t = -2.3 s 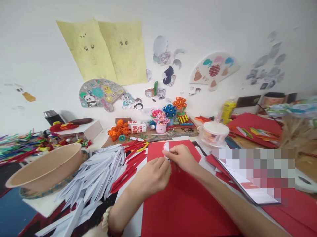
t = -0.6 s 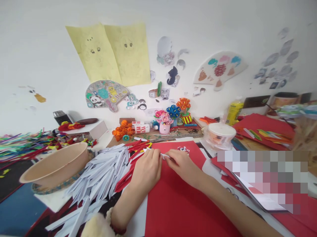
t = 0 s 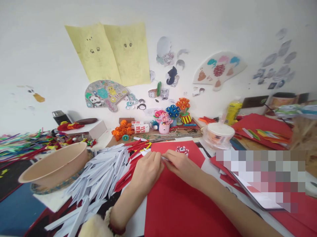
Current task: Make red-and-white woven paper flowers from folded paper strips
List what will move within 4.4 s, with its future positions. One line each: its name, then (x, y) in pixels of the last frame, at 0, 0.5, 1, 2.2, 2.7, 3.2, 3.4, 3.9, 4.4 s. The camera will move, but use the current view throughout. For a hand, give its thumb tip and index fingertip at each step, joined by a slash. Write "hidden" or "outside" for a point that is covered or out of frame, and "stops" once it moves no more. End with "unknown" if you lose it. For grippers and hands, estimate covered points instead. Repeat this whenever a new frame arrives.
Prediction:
bundle of red-and-white folded paper strips: (162, 157) (161, 157) (163, 153) (162, 151) stops
left hand: (159, 159)/(160, 167) (157, 156)/(158, 165) (159, 156)/(162, 150) (160, 157)/(160, 158) (157, 158)/(159, 158) (157, 157)/(159, 157) (157, 157)/(160, 159) (155, 157)/(157, 160) (156, 155)/(158, 157)
right hand: (165, 161)/(165, 167) (166, 159)/(168, 168) (169, 156)/(162, 157) (163, 152)/(163, 161) (162, 156)/(165, 167) (163, 158)/(167, 169) (163, 158)/(166, 170) (161, 157)/(168, 171) (163, 154)/(170, 170)

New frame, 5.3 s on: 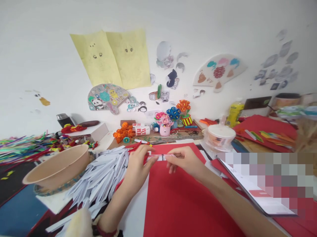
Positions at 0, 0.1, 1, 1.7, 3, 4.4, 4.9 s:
left hand: (156, 155)/(155, 157) (156, 155)/(154, 154) (154, 161)/(155, 164) (152, 153)/(151, 151) (156, 160)/(160, 162) (156, 158)/(157, 155) (157, 157)/(155, 156)
right hand: (164, 156)/(166, 165) (164, 154)/(164, 162) (160, 165)/(156, 173) (165, 157)/(162, 157) (161, 159)/(161, 163) (168, 153)/(167, 162) (164, 157)/(165, 165)

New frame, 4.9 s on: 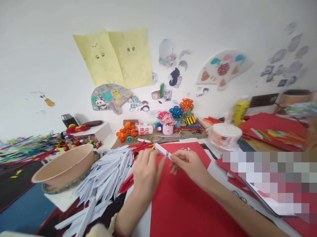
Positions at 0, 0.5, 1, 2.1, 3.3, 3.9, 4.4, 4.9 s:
bundle of red-and-white folded paper strips: (167, 154) (165, 153) (164, 154) (166, 154) (170, 159) (166, 161) (168, 166) (165, 158)
left hand: (162, 156)/(159, 154) (163, 159)/(166, 159) (162, 158)/(165, 160) (163, 159)/(166, 157) (163, 157)/(162, 154) (162, 159)/(162, 163) (165, 164)/(165, 170) (162, 158)/(162, 158)
right hand: (170, 156)/(170, 163) (169, 160)/(168, 165) (168, 161)/(172, 169) (172, 155)/(169, 163) (172, 159)/(174, 168) (171, 158)/(167, 161) (168, 166)/(170, 172) (174, 153)/(169, 156)

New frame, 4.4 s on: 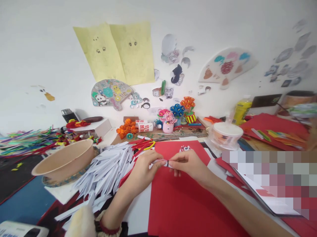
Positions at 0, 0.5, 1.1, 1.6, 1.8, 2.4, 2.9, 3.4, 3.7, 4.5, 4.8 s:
bundle of red-and-white folded paper strips: (167, 163) (164, 155) (165, 152) (166, 154) (168, 160) (171, 168) (172, 169) (171, 161) (171, 152) (163, 149) (164, 155)
left hand: (165, 161)/(165, 167) (161, 155)/(161, 155) (161, 154)/(159, 147) (164, 156)/(164, 152) (165, 159)/(168, 161) (172, 168)/(169, 169) (173, 168)/(169, 170) (168, 160)/(168, 160) (163, 153)/(165, 150) (159, 150)/(156, 144) (159, 153)/(161, 150)
right hand: (168, 163)/(169, 169) (174, 151)/(169, 154) (172, 154)/(172, 140) (172, 155)/(171, 146) (173, 157)/(170, 143) (174, 160)/(171, 147) (174, 160)/(173, 151) (175, 155)/(178, 149) (177, 151)/(182, 150) (172, 155)/(174, 148) (170, 154)/(166, 153)

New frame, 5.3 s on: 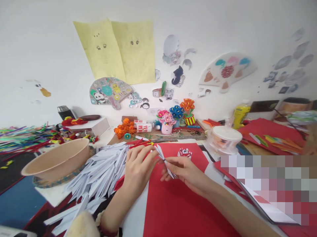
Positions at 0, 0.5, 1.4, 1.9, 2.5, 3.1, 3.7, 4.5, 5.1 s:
bundle of red-and-white folded paper strips: (164, 160) (165, 161) (165, 166) (166, 163) (164, 164) (163, 163) (164, 164) (167, 171) (165, 166)
left hand: (154, 158)/(157, 156) (167, 167)/(162, 157) (162, 170)/(164, 166) (162, 165)/(164, 163) (162, 164)/(163, 166) (159, 163)/(162, 163) (160, 164)/(163, 167) (161, 168)/(164, 174) (162, 166)/(165, 168)
right hand: (167, 163)/(160, 165) (166, 161)/(160, 169) (164, 169)/(165, 178) (164, 168)/(168, 176) (163, 176)/(161, 173) (169, 176)/(158, 160) (167, 168)/(163, 165) (167, 169)/(162, 151) (167, 169)/(167, 165)

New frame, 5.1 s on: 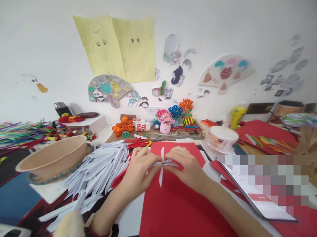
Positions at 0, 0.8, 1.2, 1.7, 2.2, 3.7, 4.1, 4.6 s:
bundle of red-and-white folded paper strips: (163, 164) (164, 166) (163, 165) (168, 171) (165, 167) (162, 160) stops
left hand: (160, 164)/(163, 166) (161, 166)/(163, 168) (162, 167)/(162, 169) (166, 173)/(165, 181) (166, 165)/(163, 177) (163, 169)/(159, 163) (157, 164)/(159, 163) (162, 168)/(160, 160)
right hand: (164, 167)/(165, 163) (166, 168)/(166, 172) (167, 165)/(165, 170) (176, 171)/(175, 177) (165, 165)/(171, 176) (166, 161)/(165, 156) (165, 164)/(164, 157) (168, 160)/(164, 159)

